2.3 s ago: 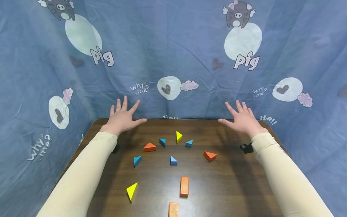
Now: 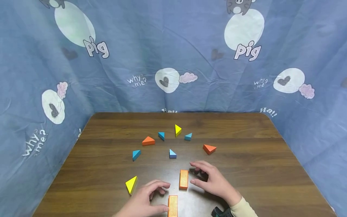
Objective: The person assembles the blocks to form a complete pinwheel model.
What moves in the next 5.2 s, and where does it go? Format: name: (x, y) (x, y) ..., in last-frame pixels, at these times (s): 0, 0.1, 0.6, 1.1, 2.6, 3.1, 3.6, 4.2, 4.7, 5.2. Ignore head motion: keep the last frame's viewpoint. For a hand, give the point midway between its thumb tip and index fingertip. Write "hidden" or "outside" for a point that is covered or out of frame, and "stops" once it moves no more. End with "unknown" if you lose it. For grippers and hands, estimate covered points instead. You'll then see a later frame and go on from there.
orange rectangular block: (184, 179) (184, 179) (184, 179) (184, 179) (176, 167) (177, 169) (177, 170) stops
orange rectangular block: (173, 206) (173, 206) (173, 206) (173, 206) (177, 193) stops
left hand: (164, 195) (165, 196) (166, 202) (167, 203) (171, 192) (171, 191) stops
right hand: (186, 171) (184, 173) (181, 177) (181, 177) (172, 166) stops

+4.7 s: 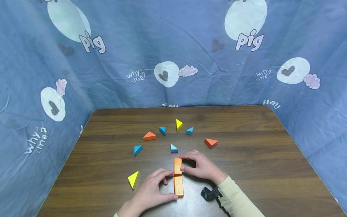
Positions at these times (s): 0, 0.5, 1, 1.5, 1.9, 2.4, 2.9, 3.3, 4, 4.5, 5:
left hand: (172, 183) (172, 184) (172, 183) (171, 180) (173, 177) stops
right hand: (175, 162) (174, 163) (174, 164) (175, 162) (177, 159) (176, 163) (176, 163) (178, 152) (171, 145) (169, 147) (169, 149)

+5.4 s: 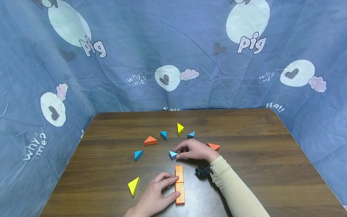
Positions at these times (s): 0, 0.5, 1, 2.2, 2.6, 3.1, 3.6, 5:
small blue triangular block: (173, 155) (173, 155) (176, 155) (178, 162) stops
right hand: (170, 154) (171, 154) (175, 155) (178, 163) (178, 165) (179, 165) (179, 165) (194, 151)

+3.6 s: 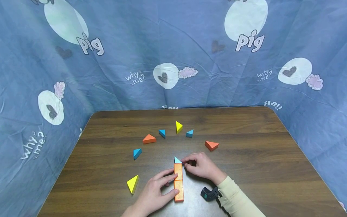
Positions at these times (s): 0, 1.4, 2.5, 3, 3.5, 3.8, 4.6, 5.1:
red triangular block: (211, 145) hidden (211, 145) (211, 145) (209, 141) (204, 141) (188, 148) (183, 152)
right hand: (178, 163) (192, 149) (206, 145) (206, 145) (204, 142) (199, 142) (183, 148) (178, 153)

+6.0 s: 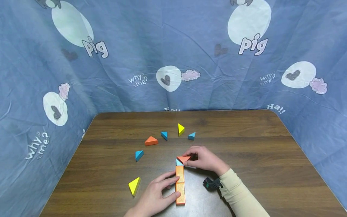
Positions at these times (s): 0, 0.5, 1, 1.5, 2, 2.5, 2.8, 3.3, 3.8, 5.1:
right hand: (178, 160) (177, 161) (177, 161) (177, 161) (178, 161) (182, 152) (186, 148) (186, 145) (188, 140) (192, 132)

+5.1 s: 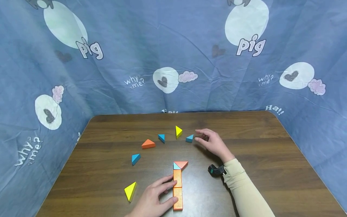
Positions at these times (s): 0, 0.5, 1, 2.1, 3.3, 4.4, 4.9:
small blue triangular block: (190, 139) (190, 139) (189, 138) (190, 138) (187, 143) (178, 150) (177, 153)
right hand: (190, 135) (187, 135) (187, 136) (186, 136) (183, 141) (175, 148) (174, 151)

